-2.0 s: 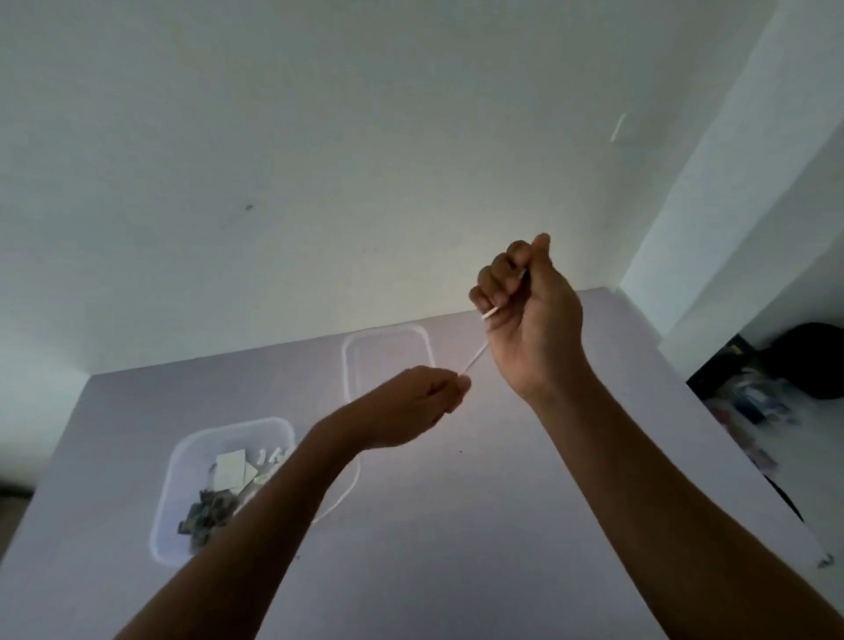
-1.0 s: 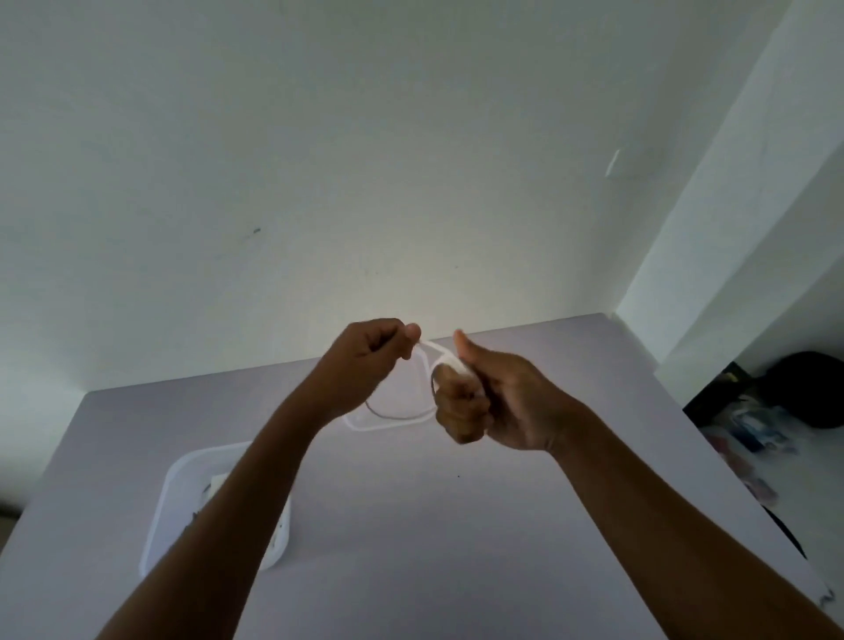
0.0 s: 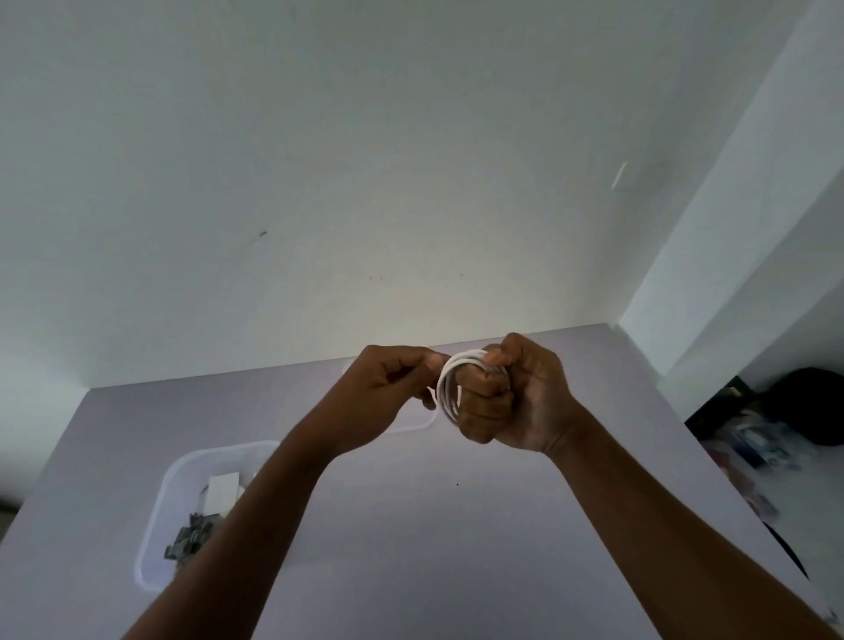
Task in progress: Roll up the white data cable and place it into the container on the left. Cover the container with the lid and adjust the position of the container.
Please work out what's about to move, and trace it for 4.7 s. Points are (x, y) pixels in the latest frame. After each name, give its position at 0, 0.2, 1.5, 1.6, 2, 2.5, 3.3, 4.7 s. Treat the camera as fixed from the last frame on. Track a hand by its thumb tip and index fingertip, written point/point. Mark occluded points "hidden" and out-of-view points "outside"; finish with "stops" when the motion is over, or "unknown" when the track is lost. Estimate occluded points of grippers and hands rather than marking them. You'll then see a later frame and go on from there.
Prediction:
white data cable: (456, 372) (460, 367) (466, 369) (462, 367) (409, 378) (280, 394) (218, 429) (234, 509)
left hand: (441, 361)/(464, 372) (450, 383)/(465, 366) (439, 363)/(455, 371) (437, 364)/(456, 369) (388, 379)/(396, 376) (254, 398)/(267, 392) (192, 427)/(194, 428) (215, 501)/(210, 498)
right hand: (473, 365)/(491, 381) (472, 364)/(495, 379) (464, 333)/(467, 362) (461, 333)/(465, 360) (409, 348)/(410, 366) (270, 372)/(270, 381) (209, 410)/(217, 431) (243, 500)/(257, 494)

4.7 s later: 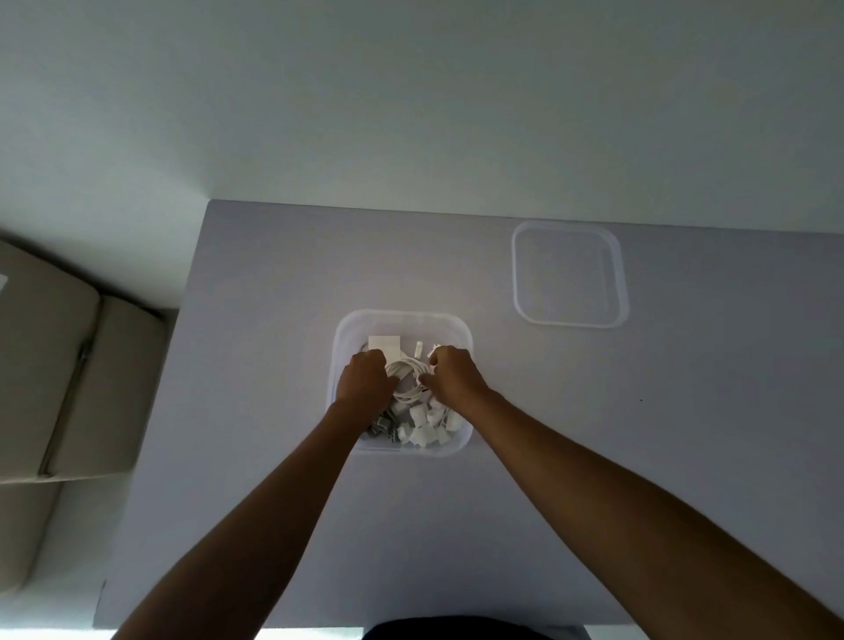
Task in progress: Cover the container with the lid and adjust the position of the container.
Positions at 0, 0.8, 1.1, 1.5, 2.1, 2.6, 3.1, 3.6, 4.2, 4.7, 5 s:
clear plastic lid: (568, 274) (558, 277) (554, 280) (559, 275) (512, 251) (421, 367) (412, 379) (414, 380) (414, 383) (415, 379) (416, 376)
left hand: (395, 371)/(384, 364) (523, 291)/(510, 287) (528, 295)/(513, 292) (529, 267)/(535, 266) (443, 207)/(416, 247) (348, 317)/(331, 329) (349, 329)/(336, 342) (355, 326)/(343, 336) (356, 329)/(355, 338) (350, 303)/(355, 328) (353, 301)/(353, 328)
right hand: (422, 375)/(434, 371) (617, 308)/(620, 299) (619, 309)/(634, 295) (654, 278)/(649, 260) (646, 208)/(641, 233) (476, 324)/(480, 328) (461, 333)/(476, 361) (469, 333)/(474, 360) (464, 333)/(469, 346) (466, 312)/(470, 325) (467, 310)/(472, 331)

